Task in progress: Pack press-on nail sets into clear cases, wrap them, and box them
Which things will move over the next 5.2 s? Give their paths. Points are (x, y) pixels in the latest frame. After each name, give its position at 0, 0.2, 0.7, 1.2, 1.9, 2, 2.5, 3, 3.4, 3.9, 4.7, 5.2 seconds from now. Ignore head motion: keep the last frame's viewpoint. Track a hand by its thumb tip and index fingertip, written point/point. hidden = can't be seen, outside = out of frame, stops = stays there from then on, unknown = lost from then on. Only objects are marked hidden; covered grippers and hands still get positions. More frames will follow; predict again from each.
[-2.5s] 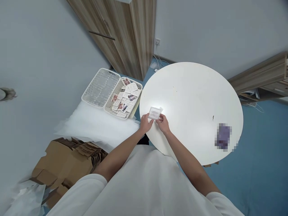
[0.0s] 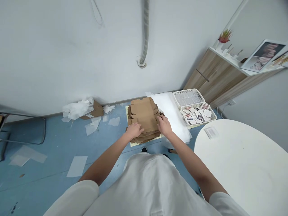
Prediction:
brown cardboard mailer box: (144, 116) (144, 116) (145, 116) (144, 114) (144, 115) (145, 116) (153, 119) (199, 136) (237, 169) (234, 181) (238, 183) (231, 181)
left hand: (144, 130)/(142, 127) (140, 131)/(142, 129) (145, 134)/(144, 129) (143, 128)/(141, 132) (140, 133)/(143, 134) (140, 132)/(141, 128) (147, 129)/(136, 114) (178, 136)/(177, 127) (214, 155)/(214, 144) (220, 163)/(221, 154) (219, 177)/(227, 172) (214, 178)/(216, 181)
right hand: (159, 124)/(156, 118) (159, 122)/(156, 119) (164, 119)/(161, 114) (152, 130)/(152, 130) (157, 122)/(157, 115) (160, 123)/(159, 116) (171, 127)/(173, 119) (223, 161)/(230, 155) outside/(260, 207) outside (250, 215)/outside (257, 200)/(252, 197)

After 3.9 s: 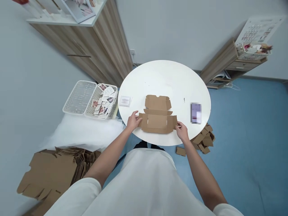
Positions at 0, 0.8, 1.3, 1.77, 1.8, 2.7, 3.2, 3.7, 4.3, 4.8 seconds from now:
left hand: (141, 119)/(138, 112) (147, 128)/(149, 119) (150, 129)/(153, 128) (154, 127)/(156, 115) (154, 127)/(156, 114) (145, 129)/(141, 114) (144, 124)/(147, 115) (149, 123)/(149, 114) (149, 122)/(148, 120) (149, 122)/(147, 122)
right hand: (176, 127)/(174, 123) (173, 123)/(180, 117) (172, 108)/(172, 108) (173, 111)/(172, 112) (173, 111)/(172, 112) (165, 129)/(163, 115) (165, 130)/(163, 115) (165, 129)/(163, 115) (163, 132)/(162, 116) (160, 132)/(160, 116)

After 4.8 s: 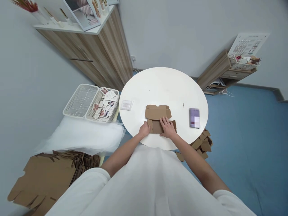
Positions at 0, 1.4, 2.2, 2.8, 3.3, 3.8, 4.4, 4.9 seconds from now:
brown cardboard mailer box: (158, 119) (159, 118) (158, 116) (161, 118) (162, 117) (163, 116) (167, 113) (167, 113)
left hand: (149, 125)/(148, 125) (152, 134)/(151, 116) (155, 133)/(152, 115) (155, 134)/(153, 117) (157, 131)/(152, 117) (154, 130)/(152, 121) (157, 126)/(156, 118) (158, 126)/(154, 119)
right hand: (161, 135)/(160, 119) (167, 130)/(173, 118) (169, 124)/(169, 123) (170, 128)/(170, 129) (170, 128)/(172, 127) (171, 131)/(174, 123) (172, 127)/(178, 120) (171, 128)/(178, 120)

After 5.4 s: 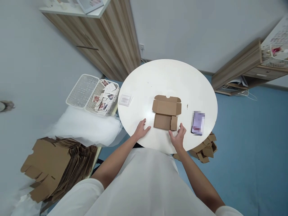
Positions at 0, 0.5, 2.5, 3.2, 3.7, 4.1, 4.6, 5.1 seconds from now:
wrapped clear nail case: (125, 100) (125, 100) (165, 122) (163, 123) (159, 127) stops
left hand: (149, 127)/(146, 119) (123, 105)/(119, 100) (162, 127)/(161, 119) (157, 128)/(160, 123) (153, 125)/(154, 118) (153, 127)/(155, 120) (151, 129)/(151, 120) (153, 130)/(154, 117)
right hand: (170, 131)/(181, 124) (134, 113)/(138, 108) (168, 124)/(169, 119) (168, 124)/(168, 121) (179, 129)/(180, 128) (173, 130)/(174, 128) (170, 134)/(176, 123) (172, 129)/(173, 122)

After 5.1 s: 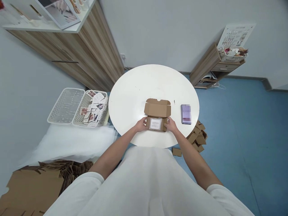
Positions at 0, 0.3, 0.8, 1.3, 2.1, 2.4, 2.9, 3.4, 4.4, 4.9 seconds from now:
brown cardboard mailer box: (157, 115) (155, 116) (155, 115) (155, 114) (156, 118) (156, 119) (156, 119) (156, 124) (154, 127) (153, 125)
left hand: (148, 129)/(147, 118) (147, 114)/(147, 112) (145, 115)/(146, 113) (146, 119)/(148, 111) (139, 117)/(146, 115) (140, 117)/(146, 116) (139, 114)/(147, 117) (145, 118)/(149, 121) (146, 130)/(144, 128) (145, 132)/(143, 125)
right hand: (165, 125)/(165, 118) (164, 124)/(165, 116) (163, 121)/(163, 117) (163, 122)/(162, 117) (164, 125)/(163, 119) (167, 126)/(163, 118) (168, 124)/(165, 118) (169, 118)/(164, 119) (164, 131)/(166, 131) (162, 132)/(165, 127)

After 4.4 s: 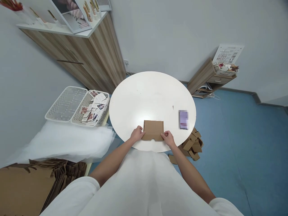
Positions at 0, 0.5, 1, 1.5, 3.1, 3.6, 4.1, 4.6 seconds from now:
left hand: (144, 132)/(143, 130) (143, 135)/(142, 127) (143, 141)/(142, 126) (144, 125)/(144, 122) (143, 122)/(144, 124) (143, 124)/(144, 119) (143, 124)/(143, 120) (142, 126)/(143, 122)
right hand: (162, 134)/(164, 134) (160, 136)/(163, 130) (158, 140)/(162, 129) (163, 125)/(161, 122) (163, 127)/(162, 122) (162, 128)/(162, 124) stops

